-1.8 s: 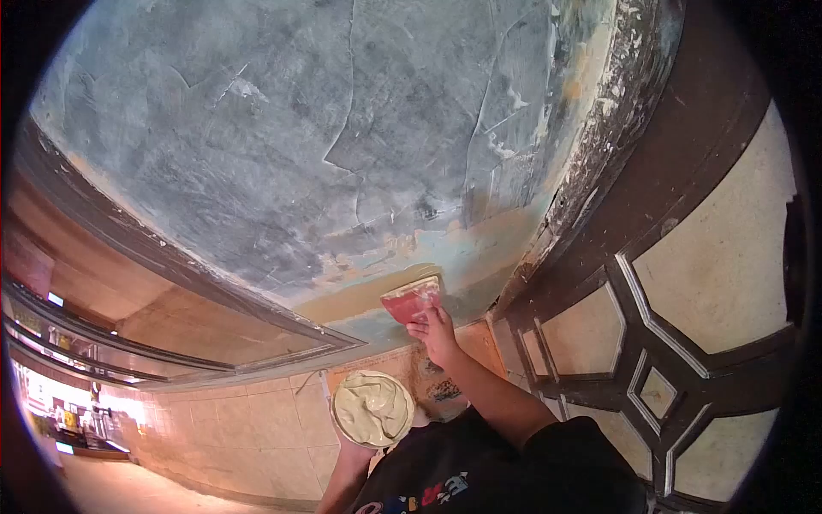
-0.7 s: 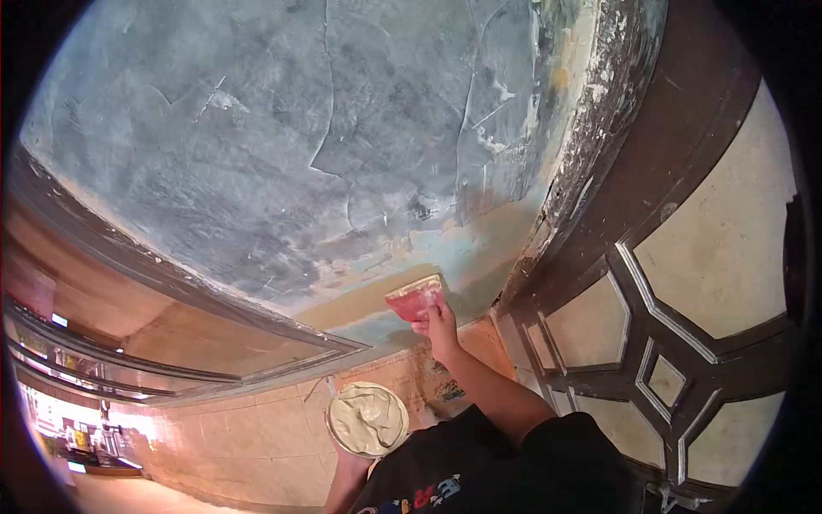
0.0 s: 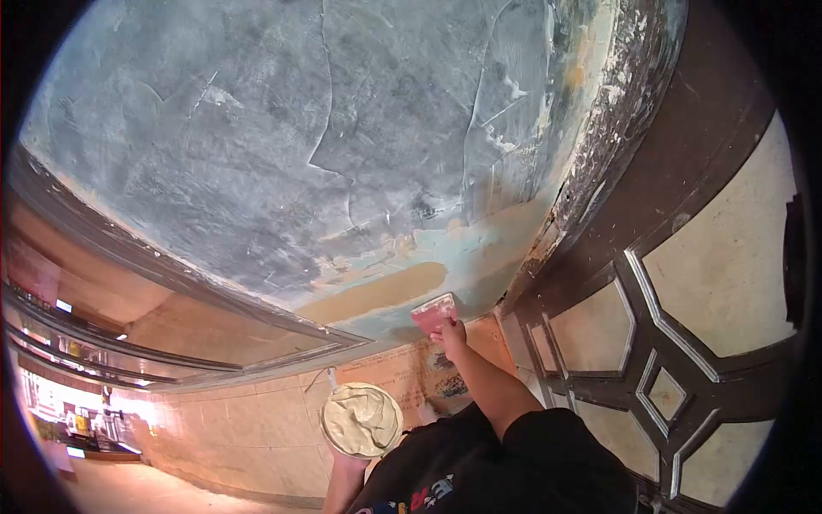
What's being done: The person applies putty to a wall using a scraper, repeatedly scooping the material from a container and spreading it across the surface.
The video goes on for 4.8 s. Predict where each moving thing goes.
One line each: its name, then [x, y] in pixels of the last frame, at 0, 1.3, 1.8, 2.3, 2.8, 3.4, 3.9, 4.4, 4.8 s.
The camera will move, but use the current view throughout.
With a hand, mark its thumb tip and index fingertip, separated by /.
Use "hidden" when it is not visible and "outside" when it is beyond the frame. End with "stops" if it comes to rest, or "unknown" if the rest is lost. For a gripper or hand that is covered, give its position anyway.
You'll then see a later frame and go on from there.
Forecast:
red putty scraper: [435, 315] [441, 317] [483, 285] [463, 271] [486, 322] [493, 323] [488, 327] [472, 330] [473, 334]
round tub of putty: [361, 419] [365, 411] [374, 406] [394, 400] [417, 383] [441, 366] [431, 369] [444, 371] [436, 371]
left hand: [328, 417]/[345, 397] [331, 405]/[355, 388] [385, 415]/[366, 388] [356, 392]/[381, 372] [382, 374]/[407, 353] [406, 359]/[432, 333] [393, 364]/[419, 339] [405, 361]/[433, 337] [396, 360]/[427, 335]
right hand: [442, 311]/[440, 321] [451, 313]/[458, 313] [491, 284]/[501, 285] [473, 268]/[483, 266] [466, 314]/[460, 331] [478, 298]/[478, 317] [469, 294]/[466, 313] [455, 295]/[454, 313] [448, 306]/[453, 329]

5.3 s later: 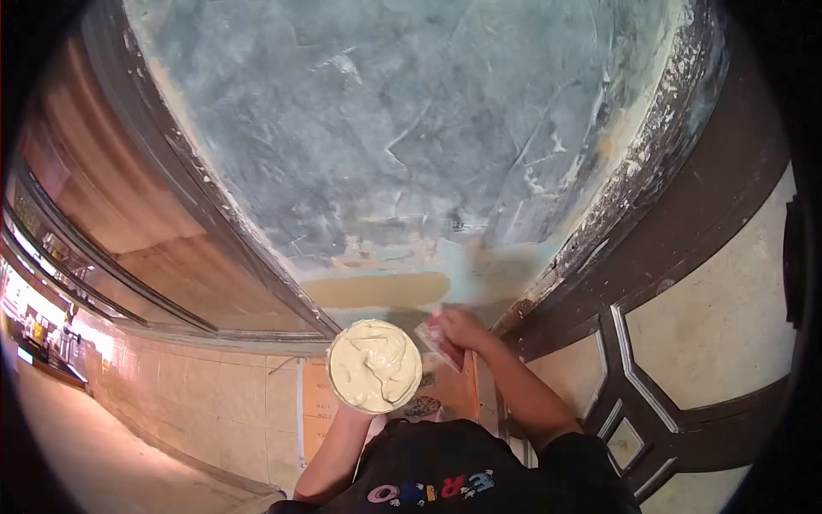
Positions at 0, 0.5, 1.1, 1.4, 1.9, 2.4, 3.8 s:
red putty scraper: [442, 343] [384, 351] [267, 303] [261, 293] [240, 295] [247, 347] [243, 328]
round tub of putty: [374, 366] [327, 364] [283, 349] [281, 346] [281, 351] [289, 346] [294, 355]
left hand: [341, 351]/[372, 333] [296, 344]/[328, 329] [248, 332]/[286, 313] [244, 326]/[282, 309] [250, 324]/[286, 310] [254, 330]/[299, 307] [257, 338]/[293, 315]
right hand: [433, 318]/[435, 322] [378, 307]/[375, 305] [290, 332]/[277, 323] [283, 329]/[274, 319] [261, 333]/[244, 322] [263, 346]/[255, 325] [255, 321]/[251, 300]

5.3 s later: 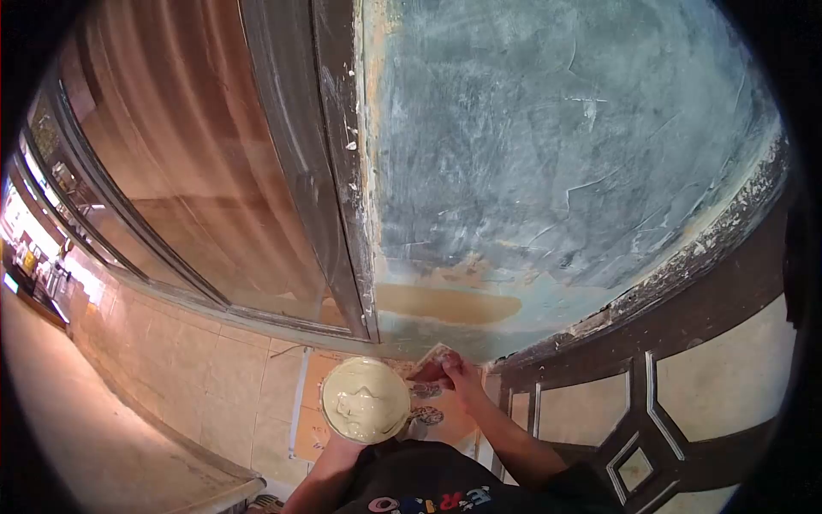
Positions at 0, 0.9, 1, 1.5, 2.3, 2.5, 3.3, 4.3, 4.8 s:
red putty scraper: [432, 366] [397, 299] [412, 304] [401, 297] [403, 289] [400, 275] [381, 257] [437, 278] [384, 264]
round tub of putty: [365, 400] [309, 402] [300, 402] [293, 392] [296, 389] [292, 389] [295, 391] [285, 386] [289, 384]
left hand: [328, 384]/[366, 369] [269, 386]/[303, 373] [261, 391]/[301, 374] [259, 382]/[292, 366] [261, 370]/[294, 360] [259, 372]/[293, 361] [259, 372]/[294, 362] [250, 372]/[282, 361] [255, 366]/[285, 357]
right hand: [446, 361]/[446, 359] [405, 301]/[418, 304] [420, 307]/[431, 309] [409, 300]/[421, 307] [418, 291]/[427, 289] [415, 278]/[423, 275] [405, 264]/[411, 260] [449, 281]/[462, 283] [413, 275]/[411, 267]

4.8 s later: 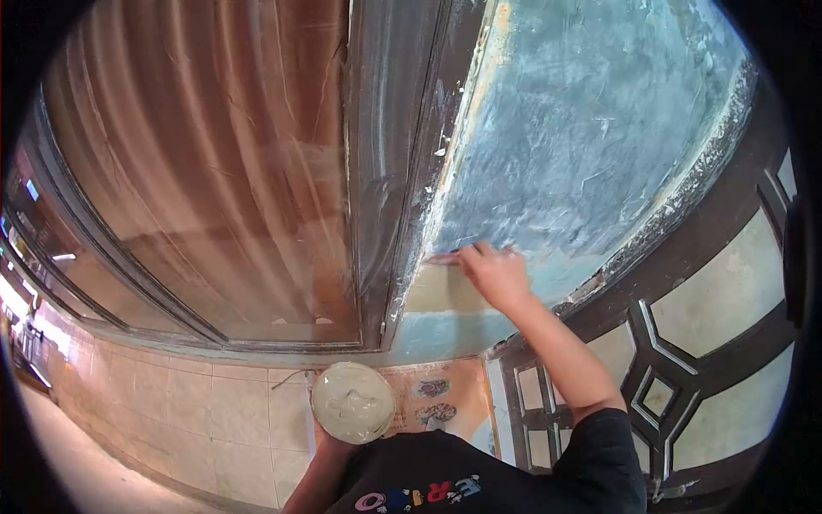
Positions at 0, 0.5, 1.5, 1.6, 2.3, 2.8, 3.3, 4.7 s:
red putty scraper: [443, 260] [427, 302] [422, 307] [439, 271] [509, 206] [444, 358] [465, 341] [472, 334]
round tub of putty: [353, 402] [351, 406] [353, 402] [352, 403] [366, 396] [387, 382] [398, 382] [405, 368]
left hand: [311, 393]/[342, 376] [316, 396]/[340, 380] [313, 395]/[342, 377] [312, 395]/[343, 376] [346, 393]/[360, 371] [360, 370]/[378, 349] [357, 355]/[394, 343] [367, 354]/[393, 336]
right hand: [471, 264]/[470, 258] [446, 308]/[439, 303] [444, 305]/[439, 300] [455, 278]/[450, 274] [519, 231]/[517, 216] [446, 337]/[428, 334] [457, 318]/[441, 326] [472, 310]/[474, 338]

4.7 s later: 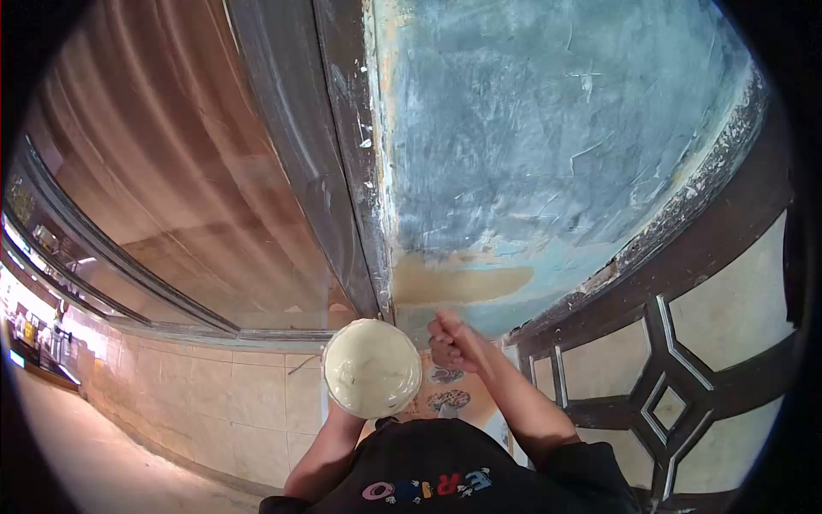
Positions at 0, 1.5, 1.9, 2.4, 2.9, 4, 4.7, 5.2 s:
red putty scraper: [443, 337] [405, 334] [393, 326] [379, 343] [402, 365] [405, 243] [410, 253] [422, 265]
round tub of putty: [371, 369] [382, 373] [375, 373] [369, 378] [344, 375] [335, 387] stops
left hand: [331, 353]/[361, 335] [335, 345]/[380, 330] [334, 351]/[371, 337] [349, 349]/[371, 338] [332, 366]/[342, 348] [315, 381]/[330, 359] [313, 377]/[332, 355] [321, 380]/[333, 360]
right hand: [443, 311]/[445, 341] [415, 338]/[432, 326] [408, 330]/[421, 319] [396, 348]/[390, 333] [428, 378]/[408, 371] [440, 259]/[432, 248] [437, 260]/[439, 257] [433, 264]/[439, 266]

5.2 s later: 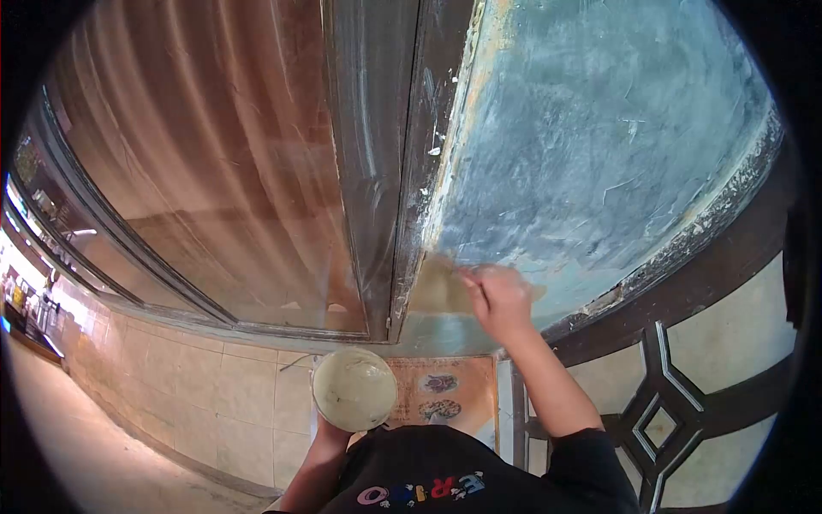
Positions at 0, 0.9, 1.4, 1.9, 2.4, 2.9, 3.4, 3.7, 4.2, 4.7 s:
red putty scraper: [462, 275] [414, 353] [398, 308] [391, 327] [413, 323] [407, 273] [406, 299] [404, 295] [396, 297] [415, 336]
round tub of putty: [355, 389] [331, 392] hidden hidden hidden hidden [292, 386] [299, 384] [298, 387] [307, 381]
left hand: [339, 383]/[350, 363] [305, 384]/[328, 368] unknown
right hand: [473, 275]/[479, 278] [424, 358]/[422, 345] [410, 312]/[402, 312] [406, 330]/[396, 335] [424, 322]/[426, 326] [416, 287]/[420, 282] [421, 299]/[418, 300] [422, 301]/[418, 300] [415, 301]/[413, 301] [426, 333]/[413, 334]

